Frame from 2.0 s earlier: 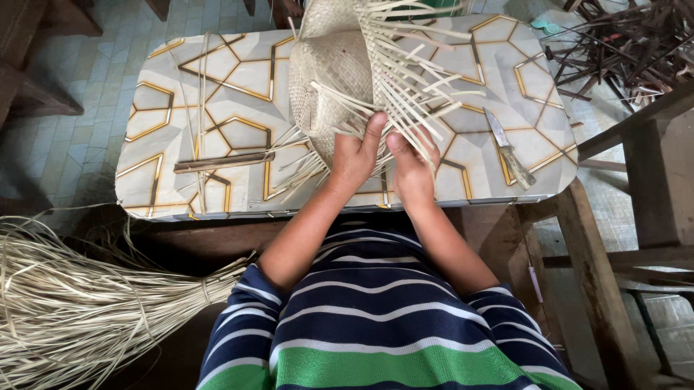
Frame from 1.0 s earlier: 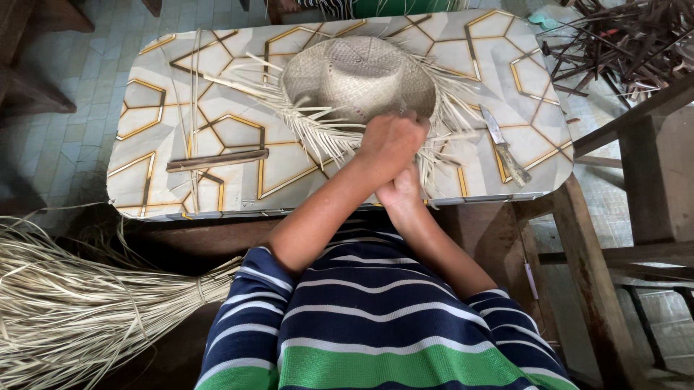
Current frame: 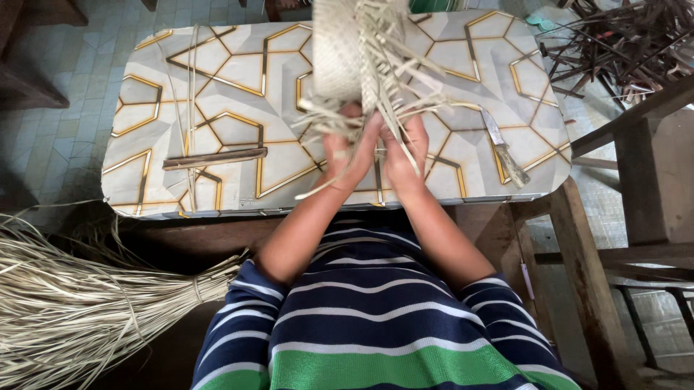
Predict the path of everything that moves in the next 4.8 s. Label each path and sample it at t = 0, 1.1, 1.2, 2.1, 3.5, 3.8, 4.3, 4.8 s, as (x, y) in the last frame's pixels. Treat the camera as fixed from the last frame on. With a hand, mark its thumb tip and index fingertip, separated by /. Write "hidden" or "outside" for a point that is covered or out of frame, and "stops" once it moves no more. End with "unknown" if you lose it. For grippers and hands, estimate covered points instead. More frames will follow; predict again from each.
partly woven straw hat: (352, 60) (308, 74) (308, 73) (319, 73) (327, 71) (311, 69) (298, 71) (299, 74)
left hand: (381, 106)/(376, 117) (332, 93)/(348, 86) (335, 100)/(348, 93) (347, 109)/(361, 126) (368, 127)/(357, 100) (345, 105)/(341, 99) (325, 110)/(330, 101) (326, 109)/(333, 97)
right hand: (384, 120)/(389, 113) (368, 120)/(361, 116) (357, 133)/(361, 122) (367, 134)/(374, 134) (363, 129)/(369, 127) (383, 122)/(405, 117) (341, 242)/(321, 233) (371, 146)/(374, 132)

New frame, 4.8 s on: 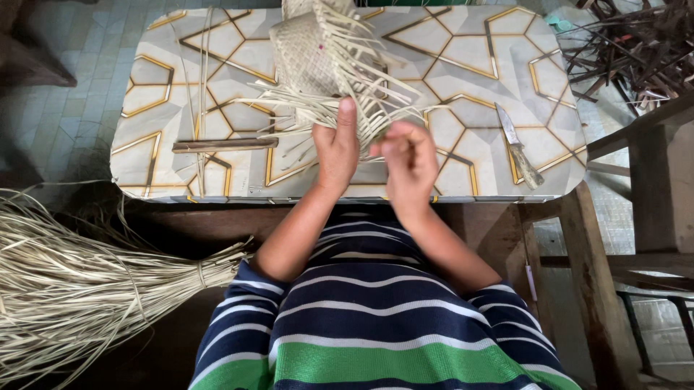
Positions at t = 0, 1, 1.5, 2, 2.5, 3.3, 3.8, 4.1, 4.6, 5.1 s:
partly woven straw hat: (320, 63) (339, 66) (352, 67) (348, 68) (352, 70) (345, 67) (349, 69) (340, 65) (323, 63) (332, 67)
left hand: (346, 100)/(352, 88) (367, 103)/(377, 108) (381, 111)/(383, 102) (380, 109)/(386, 101) (381, 110)/(392, 110) (400, 113)/(389, 94) (404, 117)/(394, 106) (389, 108)/(386, 104) (349, 97)/(357, 89) (365, 104)/(374, 101)
right hand: (391, 140)/(395, 127) (394, 130)/(399, 127) (407, 127)/(403, 128) (390, 142)/(399, 132) (405, 125)/(410, 123) (395, 129)/(392, 132) (434, 119)/(446, 117) (428, 167)/(430, 151) (388, 146)/(391, 129) (381, 140)/(392, 132)

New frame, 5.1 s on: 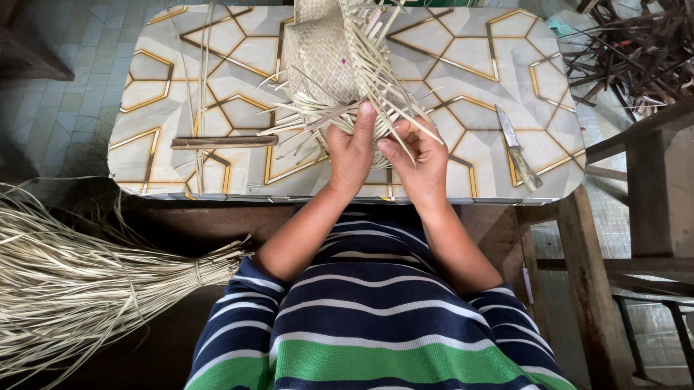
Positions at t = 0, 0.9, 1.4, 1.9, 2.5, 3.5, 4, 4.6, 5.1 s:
partly woven straw hat: (334, 67) (342, 68) (355, 69) (355, 71) (354, 72) (359, 70) (340, 66) (333, 64) (343, 64)
left hand: (366, 105)/(375, 102) (375, 105)/(387, 109) (380, 116)/(391, 133) (389, 110)/(397, 125) (395, 117)/(401, 114) (391, 112)/(404, 128) (385, 106)/(385, 99) (373, 109)/(368, 97) (376, 98)/(388, 120)
right hand: (382, 142)/(393, 133) (388, 146)/(395, 136) (414, 125)/(414, 129) (405, 133)/(418, 132) (397, 144)/(404, 144) (412, 127)/(417, 129) (402, 129)/(403, 129) (385, 148)/(386, 145) (400, 134)/(407, 129)

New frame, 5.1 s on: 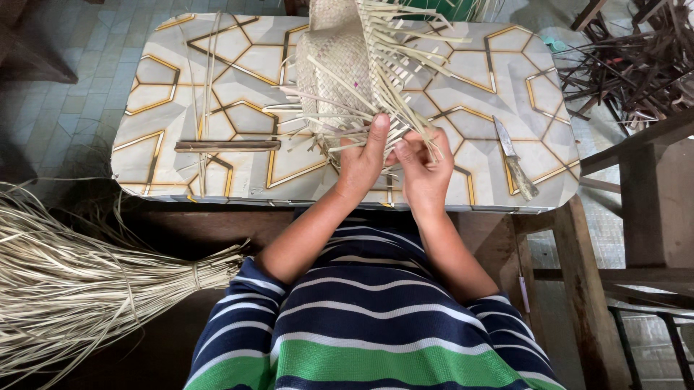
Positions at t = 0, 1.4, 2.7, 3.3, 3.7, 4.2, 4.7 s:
left hand: (377, 107)/(388, 128) (400, 123)/(397, 133) (406, 134)/(406, 126) (379, 132)/(388, 134) (387, 120)/(390, 135) (380, 121)/(387, 140) (385, 125)/(383, 151)
right hand: (400, 141)/(406, 137) (403, 148)/(402, 144) (409, 144)/(410, 139) (397, 154)/(400, 151) (408, 150)/(413, 150) (402, 159)/(399, 157) (398, 153)/(406, 150)

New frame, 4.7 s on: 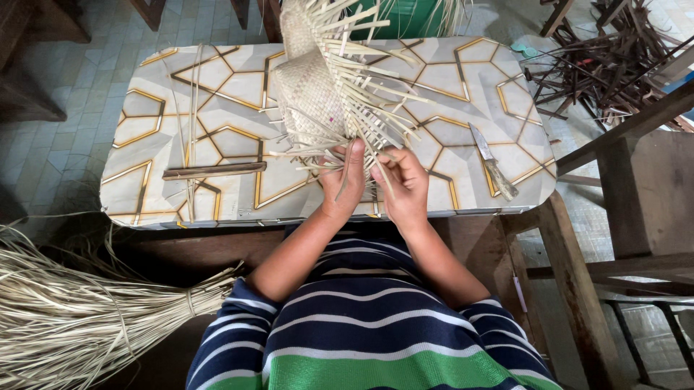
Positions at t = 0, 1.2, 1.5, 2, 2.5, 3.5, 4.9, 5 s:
partly woven straw hat: (320, 89) (338, 90) (328, 92) (339, 93) (344, 96) (333, 90) (339, 98) (331, 94)
left hand: (359, 140)/(360, 163) (374, 141)/(371, 160) (362, 140)/(364, 161) (374, 140)/(376, 157) (393, 148)/(382, 140) (368, 133)/(372, 127) (386, 148)/(384, 137) (381, 144)/(385, 137)
right hand: (374, 165)/(381, 161) (384, 166)/(380, 167) (380, 160)/(386, 157) (385, 162)/(386, 159) (388, 156)/(393, 156) (379, 162)/(383, 150) (409, 156)/(415, 155) (409, 156)/(416, 154)

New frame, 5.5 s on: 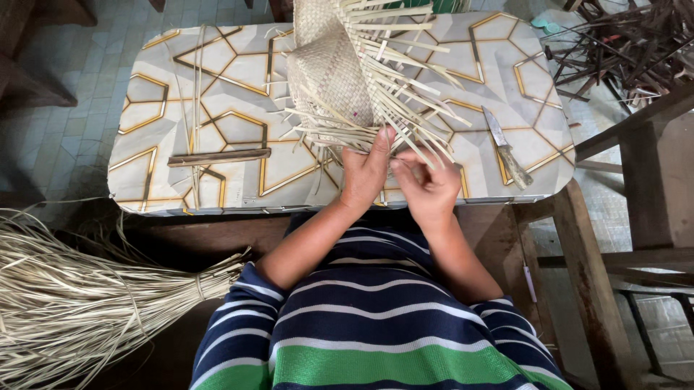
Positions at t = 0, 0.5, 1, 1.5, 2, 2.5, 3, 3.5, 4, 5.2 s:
partly woven straw hat: (339, 78) (345, 78) (352, 76) (353, 80) (353, 78) (362, 79) (333, 76) (331, 75) (334, 80) (336, 79)
left hand: (388, 129)/(394, 127) (385, 126)/(396, 146) (392, 127)/(400, 133) (400, 129)/(410, 149) (399, 134)/(406, 151) (401, 115)/(402, 123) (377, 120)/(384, 145) (381, 123)/(385, 148) (386, 129)/(398, 150) (385, 132)/(392, 155)
right hand: (390, 161)/(400, 155) (404, 146)/(405, 145) (398, 156)/(402, 157) (409, 145)/(418, 141) (415, 144)/(416, 145) (412, 148)/(413, 142) (405, 155)/(412, 143) (392, 159)/(394, 154) (403, 147)/(414, 146) (400, 151)/(407, 145)

